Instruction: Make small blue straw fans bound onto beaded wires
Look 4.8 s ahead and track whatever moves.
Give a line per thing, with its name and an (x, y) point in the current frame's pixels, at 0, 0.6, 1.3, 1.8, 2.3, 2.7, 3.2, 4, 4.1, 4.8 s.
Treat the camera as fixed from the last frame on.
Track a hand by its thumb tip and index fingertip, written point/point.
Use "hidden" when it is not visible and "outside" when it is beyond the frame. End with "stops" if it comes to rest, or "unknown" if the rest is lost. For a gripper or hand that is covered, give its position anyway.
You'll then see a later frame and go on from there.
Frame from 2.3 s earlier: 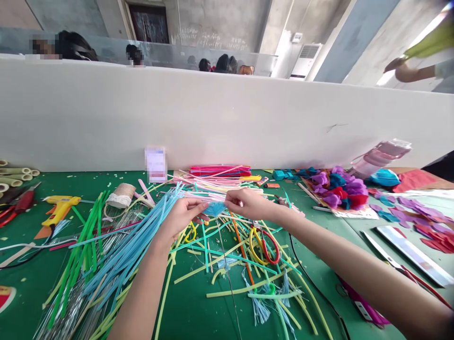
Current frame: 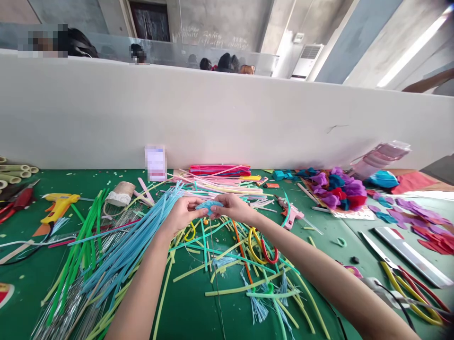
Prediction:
small blue straw fan on beaded wire: (209, 206) (208, 205) (222, 189) (239, 190) (229, 199) (221, 203) (220, 208) (224, 207) stops
long light blue straw: hidden hidden hidden hidden hidden (148, 233) (168, 194) (245, 196) (252, 202) (294, 201)
left hand: (212, 212)/(209, 209) (210, 207)/(208, 204) (197, 192)/(199, 194) (191, 208)/(193, 206) (175, 205)/(174, 202) (177, 205)/(175, 207) (178, 186)/(177, 188) (207, 205)/(205, 215) (206, 206)/(203, 216) (205, 213)/(206, 210)
right hand: (209, 209)/(210, 211) (209, 206)/(210, 207) (226, 190)/(225, 194) (244, 191)/(245, 194) (237, 195)/(235, 198) (228, 198)/(228, 203) (229, 200)/(227, 201) (304, 180)/(303, 182) (310, 184)/(315, 186) (249, 195)/(248, 198)

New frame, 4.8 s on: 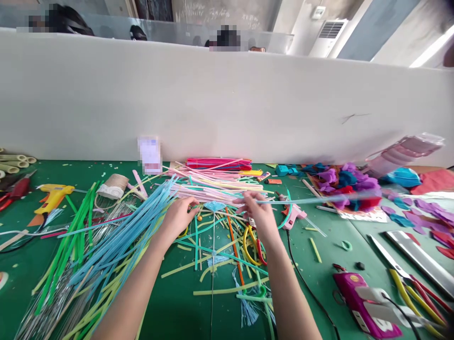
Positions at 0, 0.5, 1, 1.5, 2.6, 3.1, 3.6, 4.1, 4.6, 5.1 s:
small blue straw fan on beaded wire: (214, 206) (214, 205) (212, 203) (211, 207) (208, 213) stops
long light blue straw: (294, 201) (259, 194) (245, 196) (246, 194) (231, 191) (228, 189) (218, 189) (213, 189) (229, 189) (218, 186)
left hand: (198, 208)/(199, 206) (207, 216)/(208, 212) (204, 210)/(206, 212) (201, 210)/(208, 206) (199, 211)/(201, 214) (199, 210)/(200, 213) (199, 209)/(201, 212) (201, 209)/(202, 212) (203, 208)/(205, 210) (206, 211)/(206, 211)
right hand: (244, 192)/(243, 195) (216, 210)/(221, 212) (222, 204)/(226, 208) (220, 207)/(222, 209) (215, 218)/(214, 215) (216, 219)/(213, 215) (214, 220)/(212, 211) (216, 219)/(213, 213) (217, 216)/(212, 207) (214, 215)/(214, 212)

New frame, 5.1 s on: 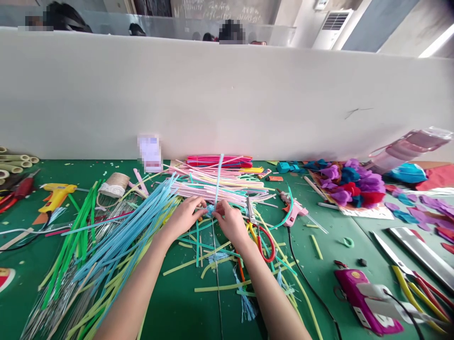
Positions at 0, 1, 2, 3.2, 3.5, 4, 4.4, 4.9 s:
small blue straw fan on beaded wire: (210, 210) (209, 211) (223, 196) (208, 201) (210, 203) (209, 205) (210, 205) (212, 201)
long light blue straw: (219, 184) (197, 193) (174, 223) (170, 194) (160, 199) (150, 236) (150, 240) (151, 224)
left hand: (207, 209)/(207, 209) (210, 214)/(210, 214) (213, 212)/(209, 212) (213, 208)/(208, 194) (214, 211)/(210, 197) (212, 215)/(210, 199) (213, 214)/(211, 199) (215, 211)/(212, 194)
right hand: (215, 213)/(215, 210) (213, 213)/(210, 216) (235, 196)/(235, 201) (219, 210)/(218, 198) (218, 210)/(215, 204) (217, 211)/(216, 207) (216, 212)/(216, 209) (217, 210)/(222, 195)

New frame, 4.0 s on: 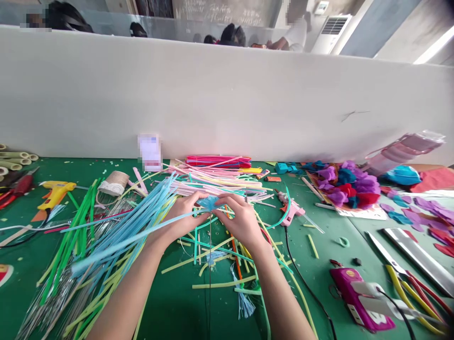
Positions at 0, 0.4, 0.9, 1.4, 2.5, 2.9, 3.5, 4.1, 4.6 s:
long light blue straw: (149, 232) (149, 237) (151, 221) (144, 213) (153, 223) (158, 266) (146, 259) (142, 263) (147, 270)
left hand: (210, 213)/(208, 198) (211, 212)/(209, 197) (214, 209)/(211, 192) (210, 205)/(206, 192) (207, 217)/(210, 193) (197, 200)/(203, 200) (214, 210)/(210, 210) (213, 210)/(210, 214) (213, 204)/(211, 213)
right hand: (215, 210)/(214, 206) (215, 210)/(215, 208) (216, 208)/(221, 194) (220, 203)/(223, 206) (220, 201)/(225, 203) (213, 207)/(220, 206) (209, 207)/(217, 206) (212, 205)/(214, 205) (214, 205)/(209, 205)

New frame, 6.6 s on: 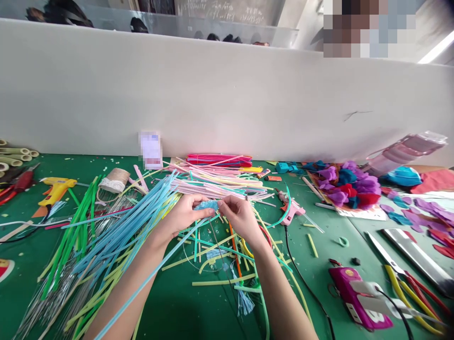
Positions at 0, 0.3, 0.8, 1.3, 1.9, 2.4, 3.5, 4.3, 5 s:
small blue straw fan on beaded wire: (207, 206) (219, 194) (216, 193) (210, 206) (224, 199) (226, 196) (230, 195) (226, 193) (213, 193)
long light blue straw: (156, 270) (146, 211) (176, 173) (183, 181) (179, 179) (195, 182) (198, 194) (186, 178) (178, 178)
left hand: (218, 210)/(214, 205) (208, 202)/(209, 190) (179, 176)/(184, 175) (188, 180)/(177, 162) (161, 182)/(168, 171) (191, 203)/(184, 211) (190, 233)/(191, 230) (164, 178)/(154, 176) (206, 194)/(206, 195)
right hand: (218, 199)/(219, 209) (233, 190)/(232, 201) (229, 192)/(229, 198) (216, 200)/(216, 209) (228, 193)/(227, 201) (230, 192)/(228, 197) (234, 191)/(233, 197) (232, 191)/(228, 197) (222, 193)/(216, 197)

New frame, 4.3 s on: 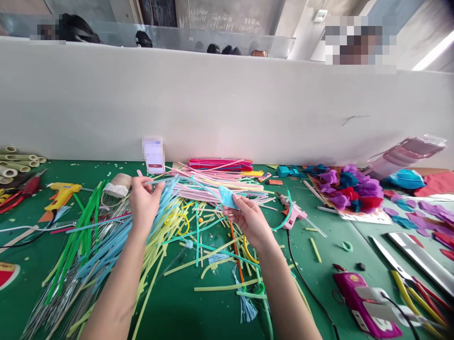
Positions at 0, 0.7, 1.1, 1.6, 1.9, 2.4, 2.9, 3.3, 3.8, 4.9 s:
small blue straw fan on beaded wire: (227, 197) (215, 197) (209, 193) (211, 194) (213, 197) (214, 201) (207, 209) (206, 214) (212, 213) (216, 212)
long light blue straw: (188, 182) (180, 182) (164, 185) (162, 175) (169, 176) (171, 185) (168, 188) (167, 182) (180, 178) (176, 186)
left hand: (167, 182)/(157, 181) (207, 198)/(207, 199) (200, 192)/(200, 193) (206, 195)/(204, 198) (210, 199)/(207, 204) (201, 199)/(200, 201) (191, 199)/(192, 202) (200, 201)/(196, 207) (206, 199)/(201, 205) (208, 204)/(208, 205)
right hand: (233, 195)/(229, 201) (223, 197)/(218, 201) (223, 197)/(218, 204) (224, 198)/(220, 203) (220, 200)/(215, 200) (221, 204)/(217, 204) (213, 209)/(210, 211) (205, 215)/(206, 220) (204, 214)/(206, 221) (208, 206)/(208, 217)

